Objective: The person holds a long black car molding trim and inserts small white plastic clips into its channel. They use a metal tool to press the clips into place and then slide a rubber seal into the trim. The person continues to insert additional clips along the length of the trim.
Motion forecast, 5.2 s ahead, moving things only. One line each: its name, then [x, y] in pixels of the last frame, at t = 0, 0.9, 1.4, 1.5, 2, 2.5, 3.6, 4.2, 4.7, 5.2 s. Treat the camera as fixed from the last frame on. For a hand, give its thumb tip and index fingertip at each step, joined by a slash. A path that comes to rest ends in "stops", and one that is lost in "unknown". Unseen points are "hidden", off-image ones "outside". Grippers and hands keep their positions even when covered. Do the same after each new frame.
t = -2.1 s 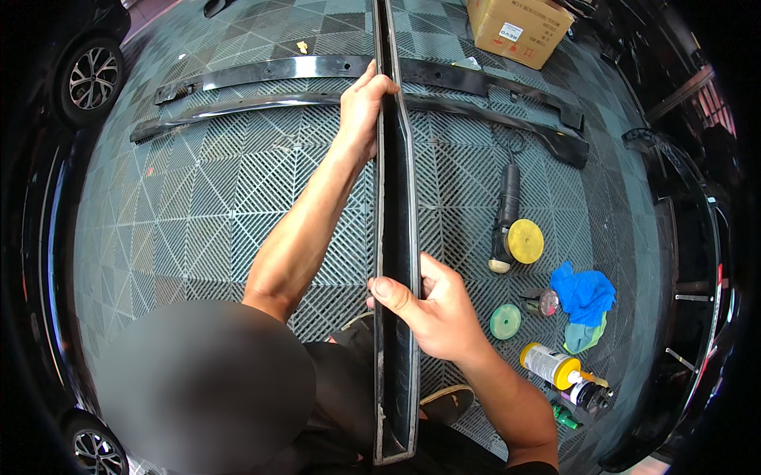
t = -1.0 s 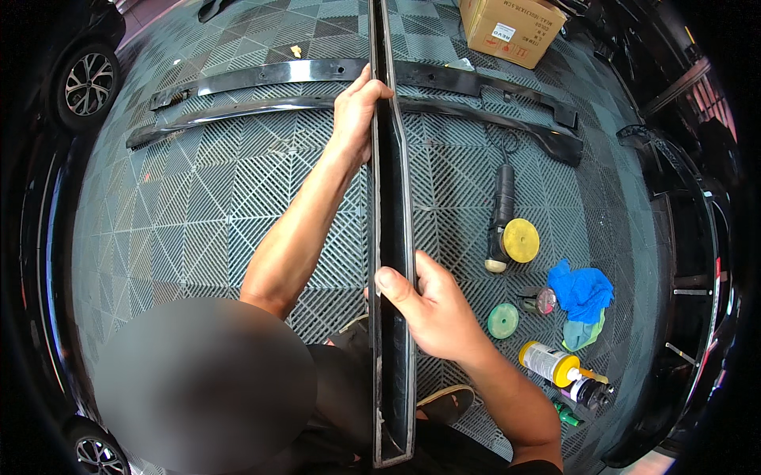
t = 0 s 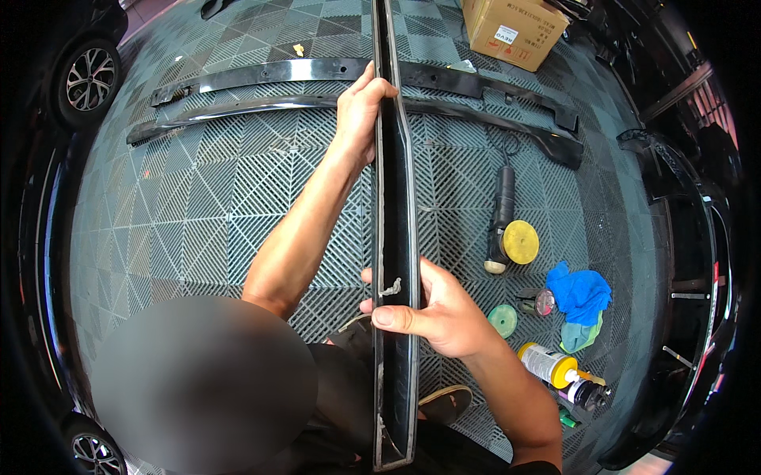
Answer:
long black car trim molding: [394, 169] [393, 169] [397, 171] [399, 170] [396, 171] [398, 170] [391, 178] [385, 198] [385, 214] [374, 218]
thin gray adhesive tape strip: [391, 287] [392, 291] [387, 286] [389, 288] [384, 279] [395, 253] [387, 288] [376, 295] [379, 316] [383, 315]
left hand: [395, 91]/[384, 61] [396, 88]/[391, 61] [402, 94]/[388, 63] [405, 92]/[391, 61] [399, 93]/[398, 64] [401, 89]/[395, 57] [392, 97]/[389, 63] [387, 118]/[377, 78] [380, 138]/[382, 107] [365, 142]/[371, 128]
right hand: [380, 309]/[372, 271] [376, 309]/[374, 269] [387, 268]/[380, 268] [395, 264]/[382, 267] [374, 294]/[371, 266] [381, 277]/[380, 260] [383, 294]/[377, 272] [369, 305]/[369, 294] [366, 333]/[371, 285] [362, 315]/[363, 298]

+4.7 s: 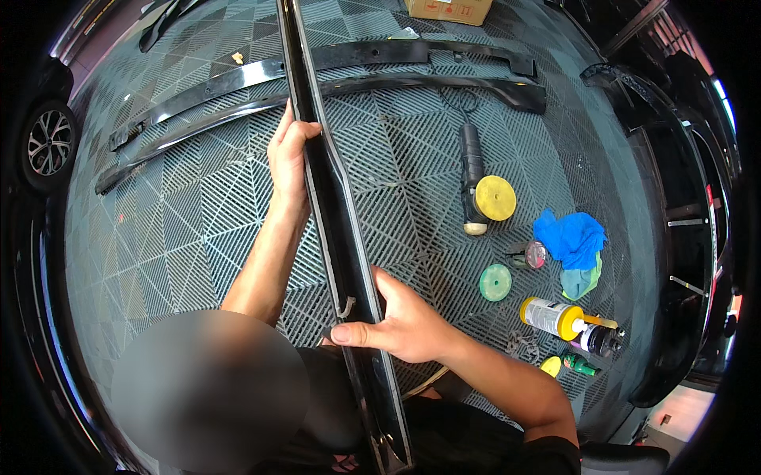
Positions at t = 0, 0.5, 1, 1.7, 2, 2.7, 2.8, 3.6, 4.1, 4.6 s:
long black car trim molding: [333, 202] [324, 208] [331, 205] [325, 226] [319, 215] [353, 219] [357, 215] [390, 201] [400, 199] [401, 201]
small metal razor blade: hidden hidden hidden hidden hidden [531, 254] [531, 254] [402, 122] [395, 118] [396, 117]
thin gray adhesive tape strip: [347, 308] [352, 306] [357, 305] [342, 334] [349, 335] [364, 338] [368, 339] [391, 346] stops
left hand: [314, 126]/[313, 93] [301, 133]/[307, 118] [304, 92]/[313, 105] [323, 117]/[331, 122] [309, 105]/[321, 117] [314, 89]/[345, 111] [307, 89]/[342, 109] [347, 94]/[382, 101] [369, 94]/[402, 93] [376, 95]/[400, 83]
right hand: [335, 329]/[336, 277] [328, 311]/[331, 292] [336, 334]/[347, 254] [396, 281]/[387, 282] [472, 308]/[472, 298] [531, 259]/[539, 260] [530, 260]/[537, 260] [402, 125]/[403, 109] stops

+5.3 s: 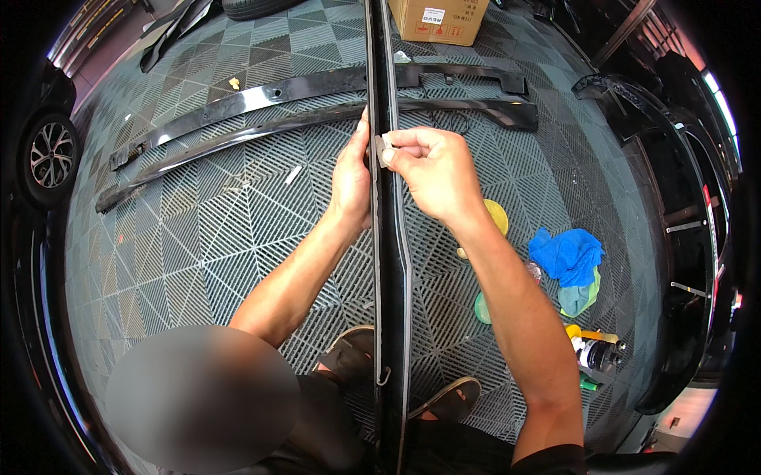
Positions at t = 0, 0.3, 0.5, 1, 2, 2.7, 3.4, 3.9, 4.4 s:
long black car trim molding: [389, 232] [394, 234] [392, 235] [393, 238] [393, 240] [391, 244] [391, 249] [391, 252] [386, 265]
small metal razor blade: [383, 151] [388, 155] [386, 156] [390, 162] [390, 181] [388, 196] [388, 212] [388, 218] [383, 244]
right hand: [388, 153]/[388, 142] [392, 156]/[390, 144] [392, 158]/[390, 146] [396, 164]/[392, 151] [393, 182]/[391, 170] [392, 200]/[389, 186] [392, 215]/[389, 200] [391, 222]/[388, 208] [387, 247]/[385, 231]

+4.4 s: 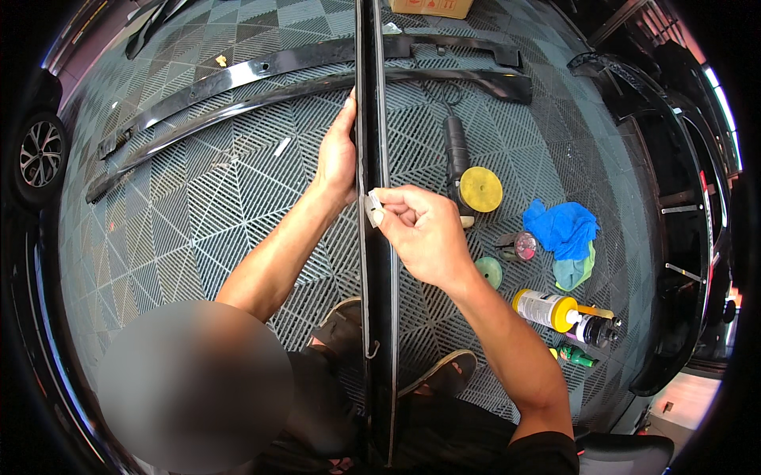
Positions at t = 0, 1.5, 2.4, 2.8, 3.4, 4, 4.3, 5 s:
long black car trim molding: [377, 232] [372, 210] [366, 206] [361, 208] [358, 211] [358, 214] [358, 213] [385, 213]
small metal razor blade: [373, 209] [371, 259] [366, 288] [363, 308] [361, 331] [360, 348] [365, 352] [435, 130]
thin gray adhesive tape strip: [375, 349] [371, 345] [367, 339] [361, 337] [355, 340] [355, 346] [358, 348] [378, 352]
left hand: [348, 97]/[378, 107] [344, 99]/[372, 101] [339, 96]/[366, 95] [337, 99]/[360, 112] [333, 102]/[356, 116] [333, 102]/[356, 117] [332, 100]/[354, 114] [374, 93]/[379, 78]
right hand: [377, 212]/[375, 196] [375, 267]/[370, 247] [371, 296]/[367, 275] [369, 315]/[365, 294] [370, 338]/[365, 321] [372, 355]/[365, 337] [376, 360]/[368, 344] [430, 130]/[413, 129]

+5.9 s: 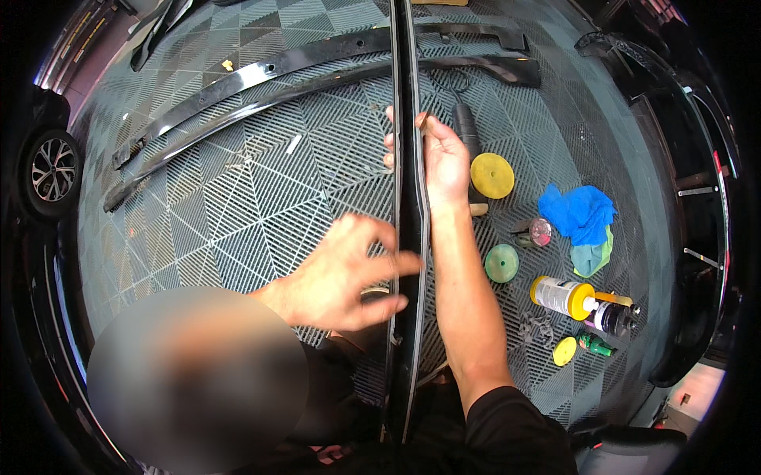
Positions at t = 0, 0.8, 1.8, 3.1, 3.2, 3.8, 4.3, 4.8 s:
long black car trim molding: [410, 207] [412, 167] [412, 202] [400, 171] [390, 119] [383, 195] [402, 171] [397, 170]
small metal razor blade: [423, 121] [427, 117] [422, 121] [412, 121] [411, 118] [392, 121] [411, 101] [397, 35]
thin gray adhesive tape strip: [395, 337] [414, 282] [402, 322] [509, 259] [522, 249] hidden hidden hidden
left hand: [394, 291]/[411, 253] [429, 224]/[424, 223] [390, 318]/[393, 294] [412, 270]/[414, 250] [497, 240]/[498, 210] outside outside/[381, 3] [319, 19]/[376, 29]
right hand: [434, 120]/[416, 121] [436, 115]/[420, 116] [435, 117]/[418, 118] [424, 118]/[410, 121] [427, 119]/[414, 123] [405, 117]/[388, 116] [420, 94]/[406, 95] [396, 36]/[395, 32]

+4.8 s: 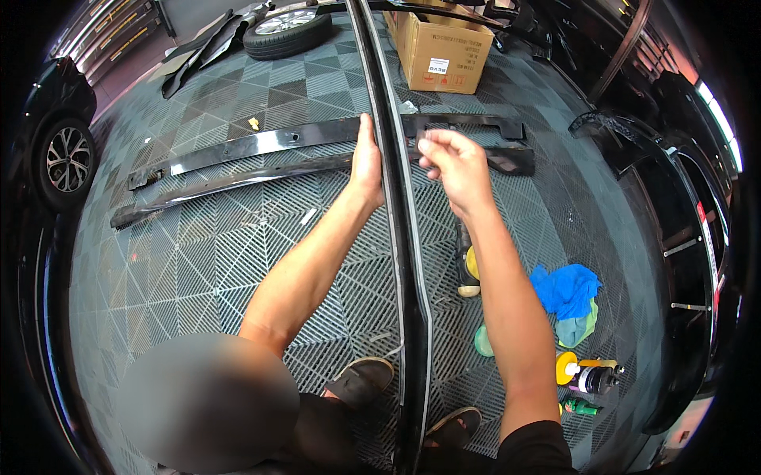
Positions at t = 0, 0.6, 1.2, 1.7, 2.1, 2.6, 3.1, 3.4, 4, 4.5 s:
long black car trim molding: [408, 255] [429, 251] [432, 246] [434, 250] stops
small metal razor blade: [421, 140] [416, 95] [417, 88] [419, 86] [423, 89] [419, 92] [422, 97] [422, 100] stops
left hand: [359, 114]/[403, 130] [393, 112]/[428, 133] [400, 102]/[435, 118] [405, 100]/[440, 117] [407, 102]/[442, 113] [405, 101]/[441, 114] [404, 100]/[438, 115] [405, 100]/[439, 114] [405, 99]/[440, 112] [407, 99]/[443, 107]
right hand: [421, 142]/[419, 137] [417, 94]/[418, 88] [418, 85]/[421, 82] [418, 85]/[420, 83] [422, 88]/[423, 84] [422, 92]/[422, 87] [423, 96]/[421, 91] stops

